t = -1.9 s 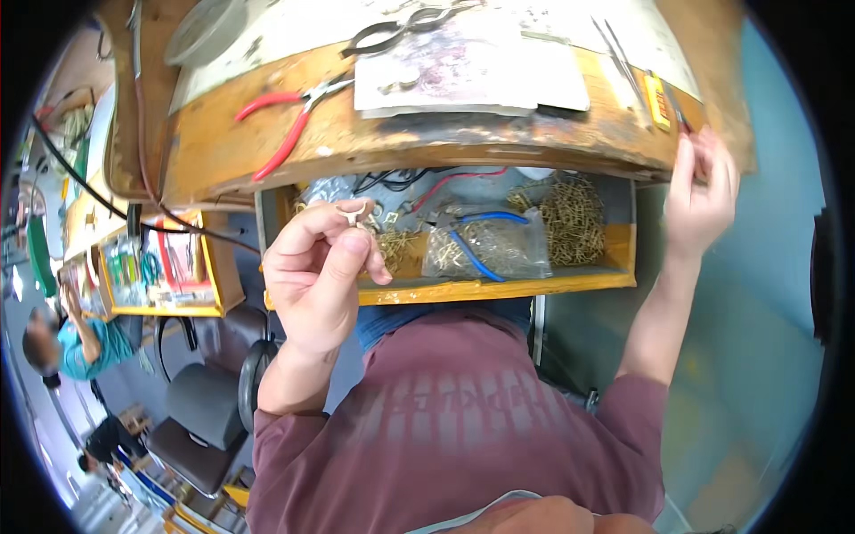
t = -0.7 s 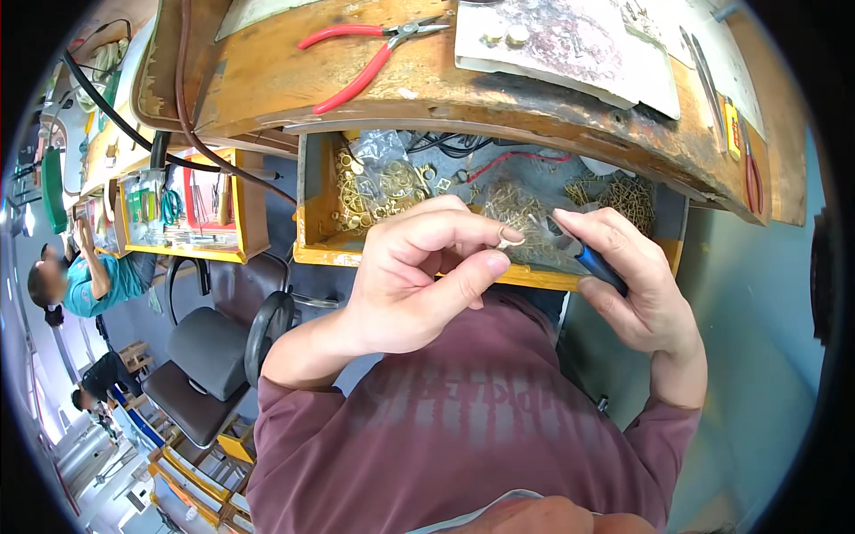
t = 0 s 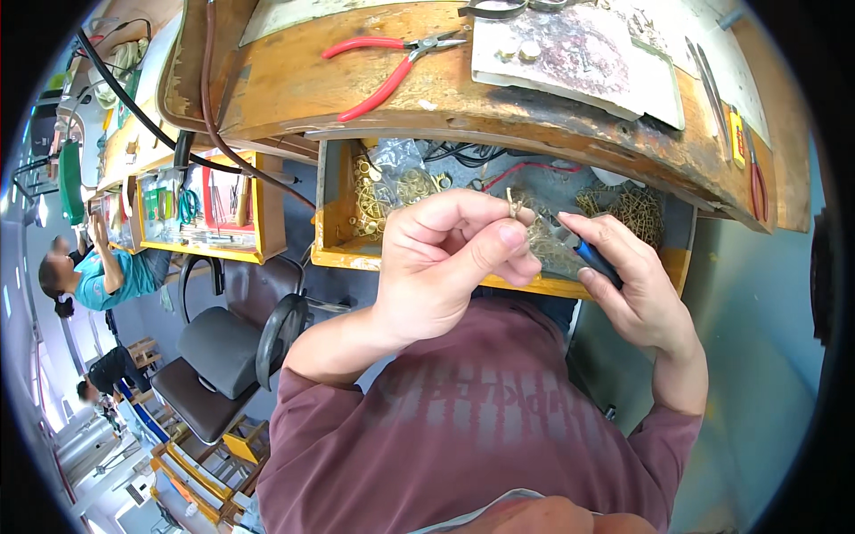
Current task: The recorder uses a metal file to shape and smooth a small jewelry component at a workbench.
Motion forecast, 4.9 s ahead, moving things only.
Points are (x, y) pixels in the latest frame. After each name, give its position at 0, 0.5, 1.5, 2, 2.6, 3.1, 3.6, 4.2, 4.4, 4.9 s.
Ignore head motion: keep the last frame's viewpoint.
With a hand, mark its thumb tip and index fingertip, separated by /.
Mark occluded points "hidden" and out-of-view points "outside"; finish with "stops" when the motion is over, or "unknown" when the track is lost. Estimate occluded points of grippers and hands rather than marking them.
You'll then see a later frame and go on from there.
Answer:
small forked gold jewelry piece: (513, 207) (532, 235) (548, 253) (547, 254) (548, 255) (536, 250) (513, 241) (570, 219) (578, 215) (566, 201)
blue-handled cutters: (588, 254) (608, 260) (603, 275) (605, 277) (603, 276) (587, 269) (574, 226) hidden hidden hidden
left hand: (500, 234)/(511, 207) (518, 261)/(537, 232) (531, 275)/(548, 256) (532, 274)/(549, 256) (531, 275)/(547, 259) (522, 268)/(532, 258) (504, 259)/(510, 248) (562, 249)/(556, 237) (561, 245)/(562, 234) (555, 235)/(564, 215)
right hand: (586, 274)/(565, 219) (604, 286)/(583, 220) (611, 309)/(582, 237) (608, 310)/(582, 238) (604, 304)/(587, 247) (580, 290)/(586, 266) (567, 253)/(575, 223) (507, 242)/(512, 221) (507, 243)/(511, 222) (513, 250)/(511, 216)

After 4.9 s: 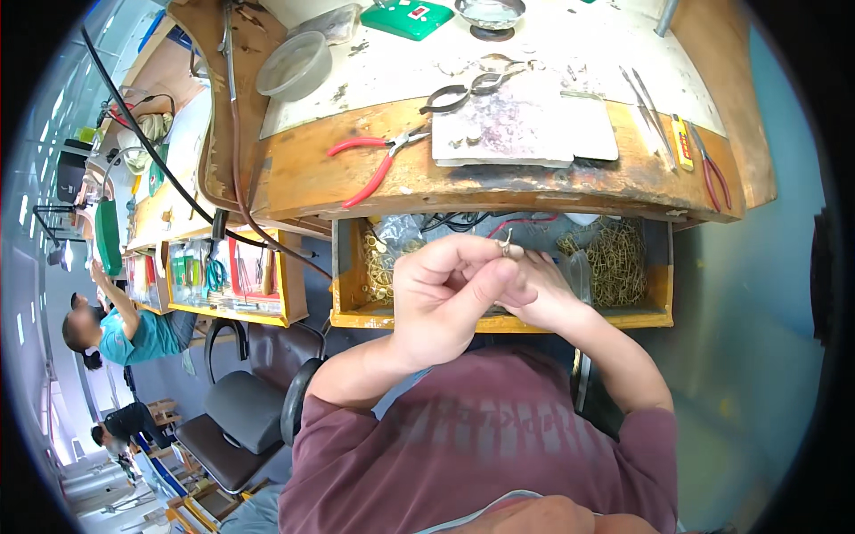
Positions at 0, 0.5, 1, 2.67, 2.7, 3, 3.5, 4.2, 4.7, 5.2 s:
small forked gold jewelry piece: (506, 246) (478, 208) (470, 165) (463, 157) (463, 157) (464, 158) (463, 157) (463, 158) (477, 177) (493, 233)
left hand: (502, 273)/(506, 257) (476, 237)/(471, 216) (470, 188)/(463, 177) (461, 182)/(457, 169) (461, 181)/(457, 169) (461, 181)/(457, 170) (461, 180)/(457, 168) (462, 183)/(456, 171) (472, 201)/(467, 191) (522, 315)/(518, 307)
right hand: (505, 299)/(499, 269) (555, 273)/(561, 259) (530, 174)/(523, 153) (505, 145)/(487, 137) (505, 146)/(487, 137) (506, 143)/(488, 134) (518, 145)/(500, 134) (517, 151)/(504, 139) (529, 192)/(518, 162) (536, 312)/(533, 304)

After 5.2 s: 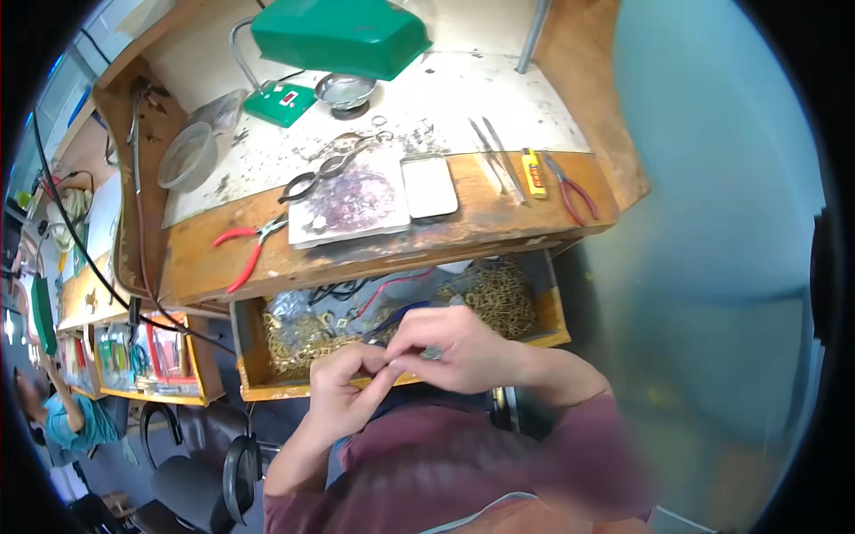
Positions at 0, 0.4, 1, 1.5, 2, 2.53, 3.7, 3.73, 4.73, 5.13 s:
small forked gold jewelry piece: (349, 302) (367, 333) (391, 372) (276, 430) (215, 455) (187, 462) (155, 465) (154, 466) (137, 427) (107, 367)
left hand: (395, 368)/(388, 362) (448, 393)/(438, 394) (394, 384)/(390, 378) (238, 379)/(242, 382) (216, 460)/(218, 460) (187, 466)/(189, 465) (155, 467)/(157, 466) (153, 468)/(155, 467) (136, 430)/(139, 428) (106, 373)/(109, 369)
right hand: (400, 364)/(395, 357) (449, 389)/(448, 377) (427, 362)/(430, 356) (270, 398)/(268, 388) (180, 361)/(173, 349) (184, 360)/(187, 355) (175, 375)/(177, 373) (175, 377)/(177, 375) (163, 382)/(168, 383) (155, 381)/(159, 374)

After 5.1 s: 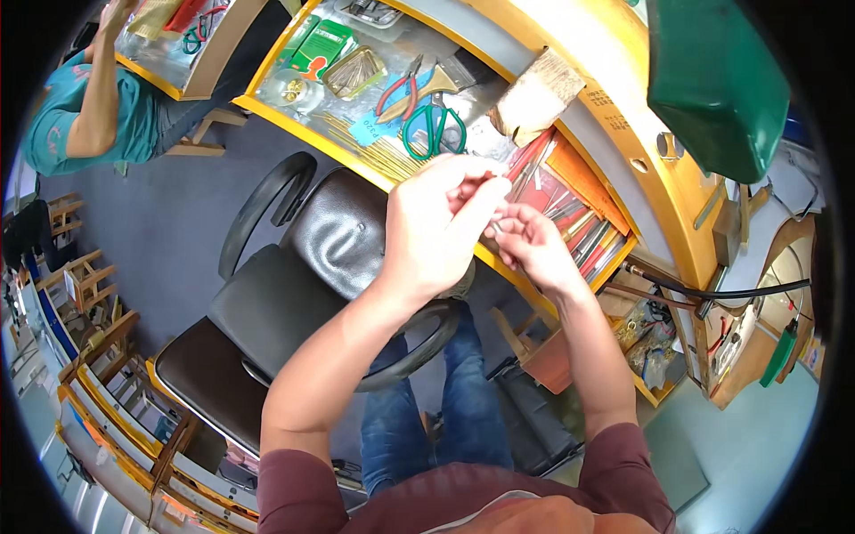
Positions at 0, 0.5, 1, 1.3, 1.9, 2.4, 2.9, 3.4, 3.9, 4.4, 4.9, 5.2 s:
small forked gold jewelry piece: (505, 175) (515, 139) (511, 142) (512, 139) hidden hidden hidden hidden hidden hidden hidden hidden
long metal file: (496, 227) (582, 188) (554, 187) (556, 189) (541, 245) (538, 252) (524, 208) (538, 233) stops
left hand: (496, 184)/(497, 177) (498, 153)/(500, 143) (507, 154)/(513, 156) (508, 151)/(513, 156) (425, 299)/(421, 305) (401, 343)/(396, 348) (364, 364)/(358, 368) (369, 410)/(369, 417) (441, 481)/(436, 485) (444, 477)/(440, 485) (431, 472)/(425, 482) (420, 476)/(415, 485)
right hand: (497, 231)/(494, 213) (575, 261)/(592, 229) (562, 249)/(567, 218) (565, 249)/(562, 221) (542, 277)/(546, 300) (540, 281)/(548, 304) (517, 236)/(531, 258) (542, 285)/(549, 288) (556, 458)/(557, 471) (543, 475)/(527, 488) (568, 473)/(553, 492) (582, 449)/(566, 468)

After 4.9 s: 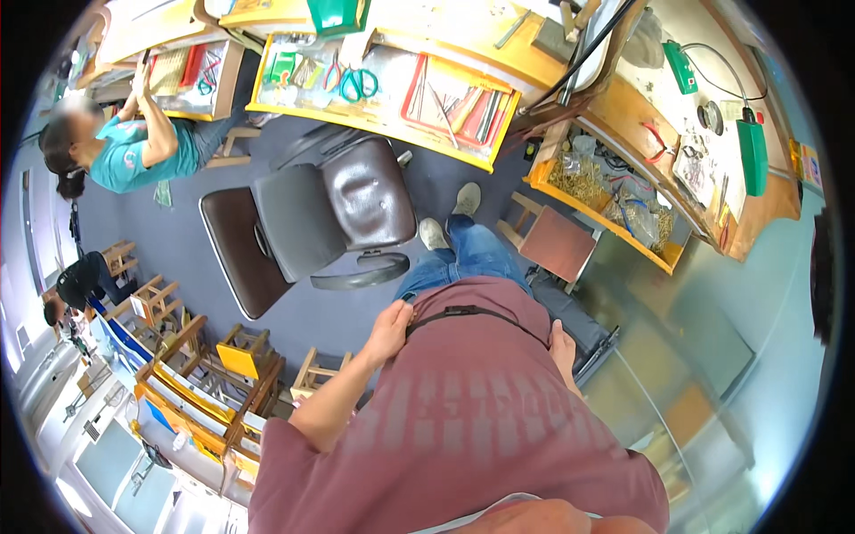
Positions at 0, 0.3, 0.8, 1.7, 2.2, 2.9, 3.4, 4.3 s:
long metal file: (445, 117) (445, 117) (445, 117) (445, 117) (445, 117) (445, 117) (437, 101) (442, 98)
left hand: (409, 306)/(408, 319) (398, 306)/(399, 321) (354, 266)/(357, 281) (390, 120)/(382, 123) (394, 116)/(387, 118) (378, 108)/(379, 113) (346, 91)/(348, 87) (345, 84)/(344, 77)
right hand: (559, 320)/(552, 347) (553, 281)/(550, 309) (503, 235)/(513, 263) (426, 181)/(425, 199) (413, 147)/(416, 158) (399, 180)/(411, 189) (446, 127)/(454, 122) (455, 121)/(456, 122)

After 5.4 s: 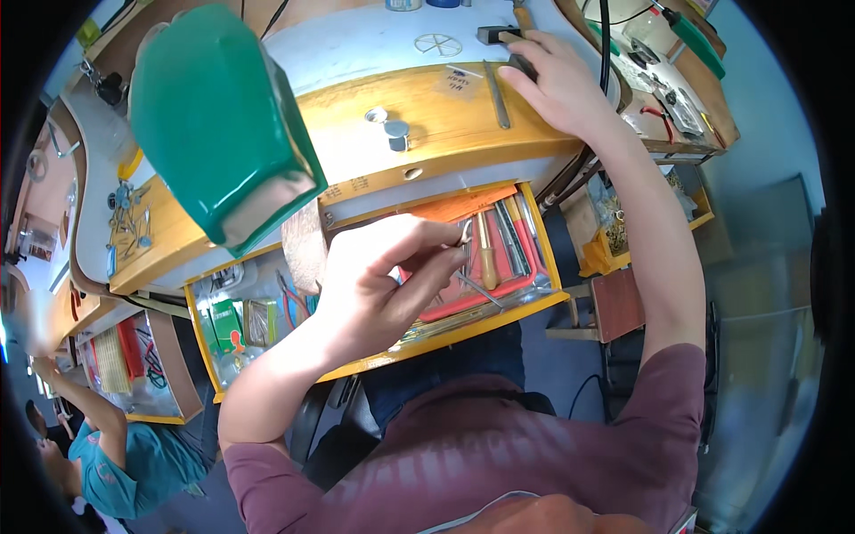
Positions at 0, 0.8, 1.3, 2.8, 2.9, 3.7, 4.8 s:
small forked gold jewelry piece: (465, 234) (452, 118) (520, 97) (520, 102) (518, 107) (339, 323) (319, 289)
long metal file: (478, 288) (478, 288) (478, 288) (478, 288) (478, 288) (445, 264) (388, 288)
wooden-handled hammer: (505, 37) (501, 40) (550, 45) (537, 41) (524, 32) (518, 44) (518, 44)
dark steel block: (525, 67) (535, 100) stops
left hand: (452, 259)/(452, 243) (443, 123)/(440, 117) (502, 95)/(505, 90) (500, 97)/(501, 93) (499, 99)/(501, 95) (339, 335)/(338, 336) (318, 291)/(311, 284)
right hand: (512, 67)/(518, 45) (501, 52)/(505, 43) (557, 37)/(549, 12) (550, 61)/(547, 43) (534, 47)/(534, 31) (469, 283)/(469, 274) (434, 330)/(409, 314)

